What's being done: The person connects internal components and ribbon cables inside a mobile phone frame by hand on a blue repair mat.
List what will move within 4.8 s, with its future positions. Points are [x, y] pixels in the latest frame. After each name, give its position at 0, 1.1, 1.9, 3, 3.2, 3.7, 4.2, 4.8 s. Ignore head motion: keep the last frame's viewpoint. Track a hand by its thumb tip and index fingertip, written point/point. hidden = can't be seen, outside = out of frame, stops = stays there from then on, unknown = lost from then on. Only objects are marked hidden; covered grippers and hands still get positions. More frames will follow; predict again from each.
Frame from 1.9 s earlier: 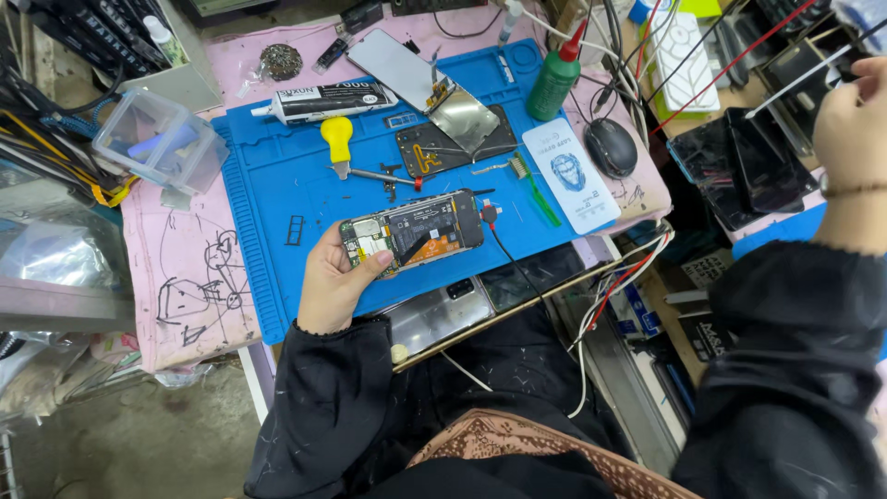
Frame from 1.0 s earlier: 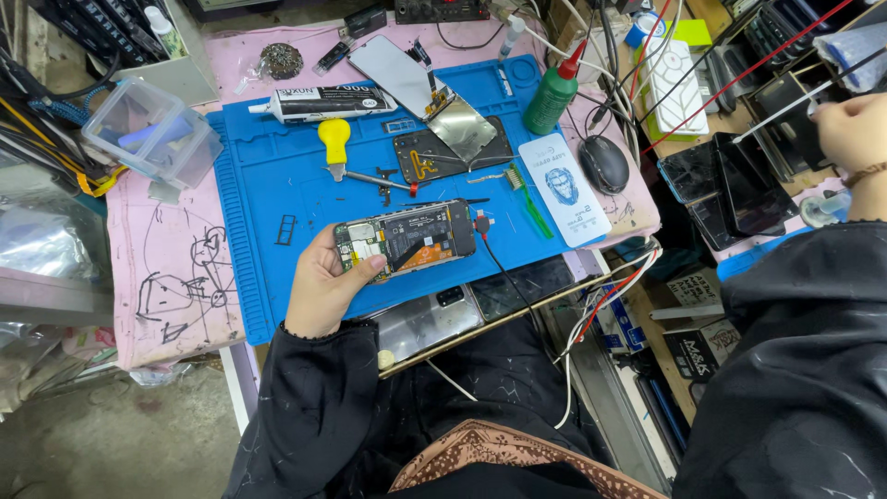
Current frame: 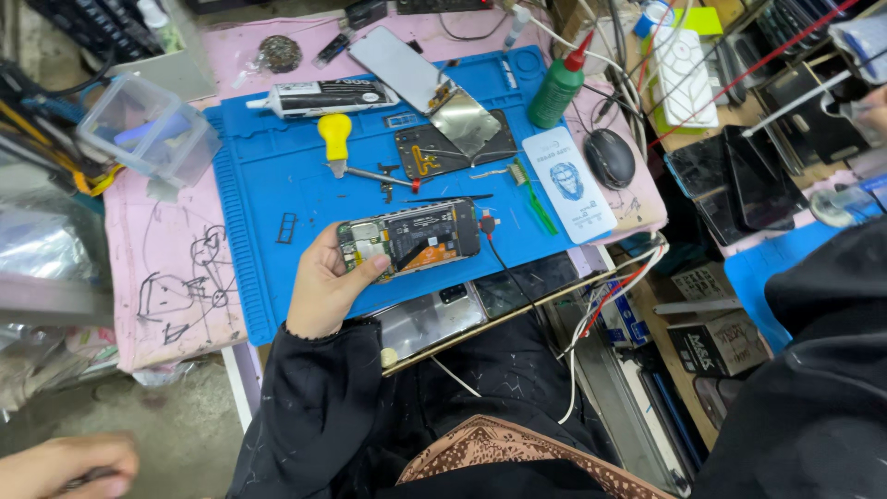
opened phone frame with exposed battery: [409, 238] [407, 237] [406, 238] [363, 246] [348, 252] [364, 245] [401, 238] [408, 231]
small white cloth: hidden [845, 98] [854, 99] outside hidden hidden hidden hidden
right hand: [837, 77]/[836, 71] [856, 77]/[857, 66] [875, 105]/[857, 117] outside [72, 33]/[60, 18] [116, 125]/[102, 103] [208, 77]/[161, 25] [479, 220]/[465, 188]

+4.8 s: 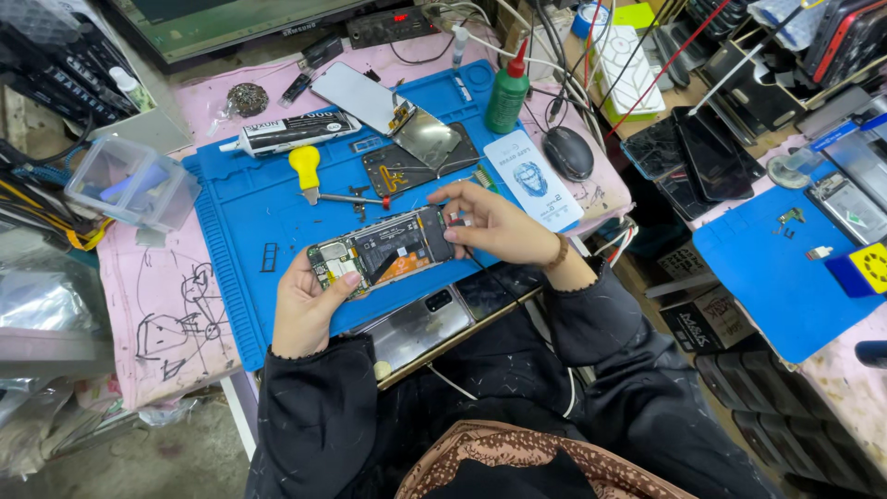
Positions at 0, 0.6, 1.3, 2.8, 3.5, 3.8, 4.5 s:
left hand: [356, 273]/[343, 238] [359, 272]/[345, 247] [361, 273]/[346, 248] [359, 274]/[345, 248] [358, 278]/[341, 250] [341, 260]/[343, 220] [351, 257]/[346, 242]
right hand: [450, 234]/[434, 205] [445, 223]/[450, 219] [447, 226]/[451, 220] [458, 224]/[452, 210] stops

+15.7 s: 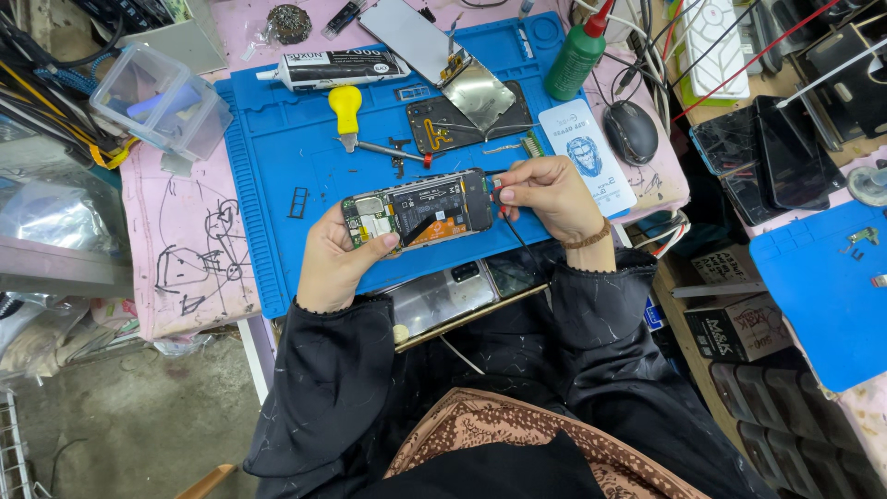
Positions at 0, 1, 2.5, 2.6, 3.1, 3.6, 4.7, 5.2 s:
opened phone frame with exposed battery: [417, 213] [416, 212] [418, 213] [420, 213] [419, 209] [412, 185] [419, 189] [419, 188]
black charging cable with red plug: [516, 231] [514, 228] [518, 231] [519, 230] [517, 227] [508, 229] [464, 288] [471, 289]
left hand: [392, 236]/[385, 204] [390, 234]/[383, 199] [395, 239]/[373, 187] [395, 239]/[374, 187] [396, 235]/[371, 183] [388, 221]/[370, 172] [432, 213]/[413, 175] [446, 223]/[414, 171]
right hand: [506, 193]/[502, 184] [502, 191]/[498, 181] [494, 190]/[489, 182] [495, 190]/[491, 178] [495, 190]/[491, 174] [499, 187]/[496, 171] [474, 260]/[481, 248] [486, 261]/[488, 249]

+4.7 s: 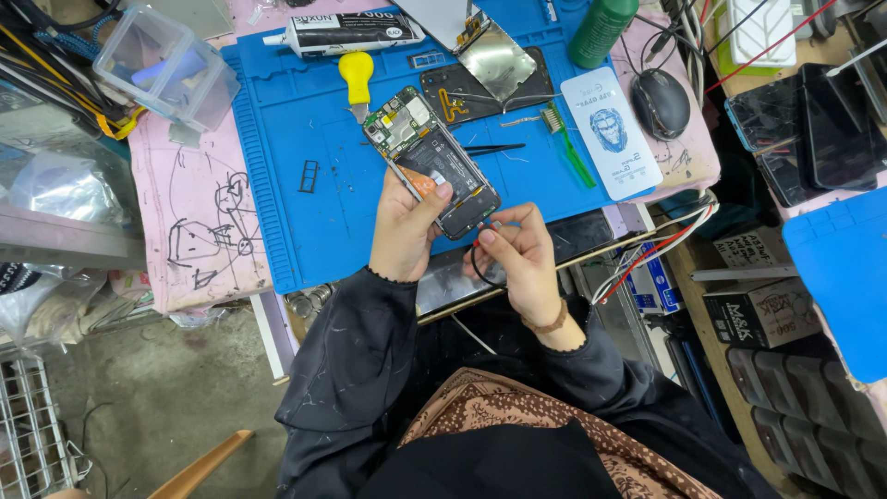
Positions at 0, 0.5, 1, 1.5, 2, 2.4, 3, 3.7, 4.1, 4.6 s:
opened phone frame with exposed battery: [431, 162] [431, 160] [427, 160] [424, 156] [421, 147] stops
black charging cable with red plug: [475, 266] [482, 267] [471, 260] [469, 257] [470, 253] [469, 250] stops
left hand: [444, 187]/[424, 147] [459, 198]/[426, 143] [469, 206]/[422, 137] [471, 203]/[420, 140] [472, 200]/[421, 140] [470, 200]/[422, 138] [469, 197]/[414, 135] stops
right hand: [486, 237]/[494, 225] [499, 238]/[501, 226] [489, 234]/[498, 221] [488, 230]/[496, 218] [487, 223]/[493, 214] stops

